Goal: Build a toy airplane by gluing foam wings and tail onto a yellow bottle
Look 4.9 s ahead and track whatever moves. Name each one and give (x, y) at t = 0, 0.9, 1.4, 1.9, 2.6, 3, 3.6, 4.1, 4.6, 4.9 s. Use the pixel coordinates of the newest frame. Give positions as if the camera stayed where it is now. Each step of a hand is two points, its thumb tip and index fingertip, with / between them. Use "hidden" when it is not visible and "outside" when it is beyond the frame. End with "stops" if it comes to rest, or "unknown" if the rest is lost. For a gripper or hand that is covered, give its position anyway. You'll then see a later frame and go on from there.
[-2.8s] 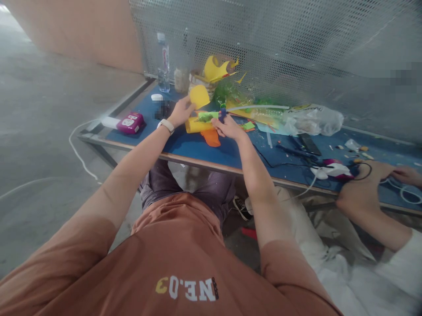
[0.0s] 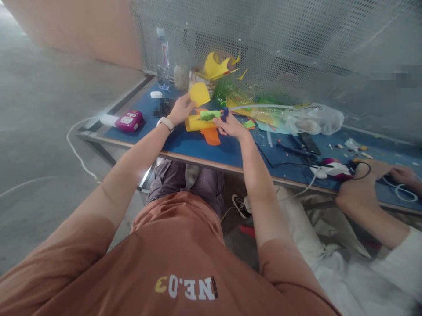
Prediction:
green and blue hot glue gun: (214, 116) (213, 117) (213, 115) (214, 113) (214, 114) (214, 114) (214, 115) (215, 117) (227, 109) (235, 105)
left hand: (199, 100)/(200, 98) (200, 100)/(198, 101) (201, 99)/(198, 102) (199, 100)/(198, 100) (199, 101)/(198, 101) (198, 102)/(197, 101) (199, 98)/(198, 98) (198, 102)/(196, 103) (193, 102)/(192, 103) (194, 103)/(190, 105)
right hand: (205, 119)/(220, 123) (205, 118)/(219, 123) (207, 117)/(221, 124) (207, 115)/(220, 122) (205, 118)/(219, 122) (207, 118)/(221, 123) (206, 121)/(220, 124) (208, 119)/(218, 126) (223, 111)/(226, 121) (230, 108)/(232, 119)

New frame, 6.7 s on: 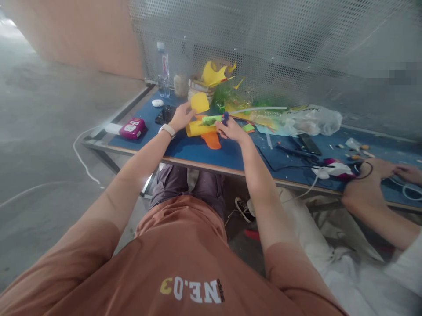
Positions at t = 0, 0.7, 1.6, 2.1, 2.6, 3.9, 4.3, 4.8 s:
green and blue hot glue gun: (215, 120) (215, 120) (214, 118) (216, 119) (216, 121) (248, 127) stops
left hand: (195, 110)/(197, 108) (196, 110)/(196, 110) (197, 110)/(196, 111) (199, 109)/(196, 110) (196, 111)/(196, 110) (197, 108)/(193, 110) (197, 105)/(190, 109) (193, 114)/(185, 116)
right hand: (211, 121)/(221, 129) (207, 121)/(221, 126) (209, 119)/(221, 128) (210, 121)/(222, 128) (210, 121)/(221, 128) (251, 135)/(248, 127) (209, 100)/(212, 93) (191, 113)/(197, 103)

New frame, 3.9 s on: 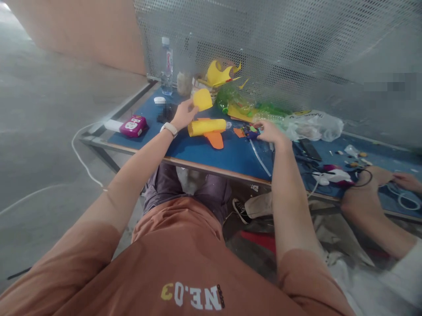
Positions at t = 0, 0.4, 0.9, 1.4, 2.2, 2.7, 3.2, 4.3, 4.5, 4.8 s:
yellow foam tail piece: (202, 100) (202, 97) (201, 108) (200, 114) stops
left hand: (200, 108)/(197, 110) (201, 105)/(194, 108) (197, 114)/(188, 115) (195, 119)/(185, 119) (197, 122)/(189, 119) (198, 123)/(194, 120) (199, 122)/(195, 119) (202, 124)/(192, 125) (202, 124)/(193, 124) (199, 123)/(195, 120)
right hand: (254, 137)/(252, 129) (214, 101)/(217, 94) (195, 113)/(201, 103) (195, 117)/(200, 108) (196, 120)/(200, 112) (195, 122)/(199, 112) (195, 119)/(199, 111) (194, 119)/(200, 109) (196, 119)/(201, 113) (198, 122)/(205, 121)

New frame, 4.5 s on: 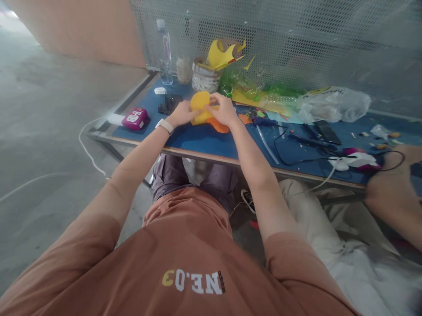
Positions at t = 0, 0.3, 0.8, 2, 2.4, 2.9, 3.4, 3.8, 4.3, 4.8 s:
left hand: (203, 112)/(195, 113) (200, 112)/(196, 109) (198, 109)/(198, 101) (197, 108)/(195, 105) (197, 110)/(198, 103) (201, 110)/(200, 104) (201, 109)/(199, 106) (202, 110)/(201, 105) (204, 106)/(200, 85) (204, 107)/(198, 83)
right hand: (197, 107)/(202, 100) (199, 110)/(207, 109) (198, 111)/(205, 111) (198, 106)/(204, 107) (197, 106)/(203, 107) (197, 107)/(205, 109) (198, 107)/(206, 108) (199, 108)/(206, 109) (198, 106)/(204, 105) (201, 104)/(205, 95)

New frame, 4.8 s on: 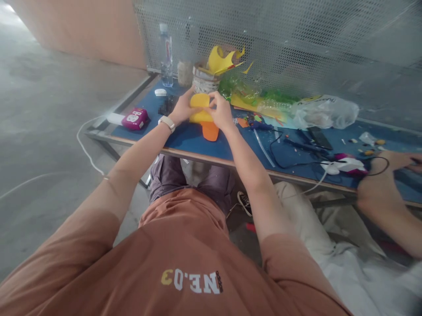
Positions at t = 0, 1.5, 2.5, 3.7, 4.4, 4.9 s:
yellow foam tail piece: (200, 101) (200, 100) (201, 102) hidden (194, 93) (202, 86)
yellow bottle with orange wings: (205, 117) (205, 116) (206, 118) hidden (204, 107) (208, 103)
left hand: (204, 110)/(198, 86) (195, 109)/(192, 93) (193, 109)/(194, 98) unknown
right hand: (201, 107)/(204, 98) (199, 107)/(200, 98) (202, 107)/(206, 99) (230, 102)/(232, 104) (212, 115)/(217, 110) (215, 109)/(223, 101)

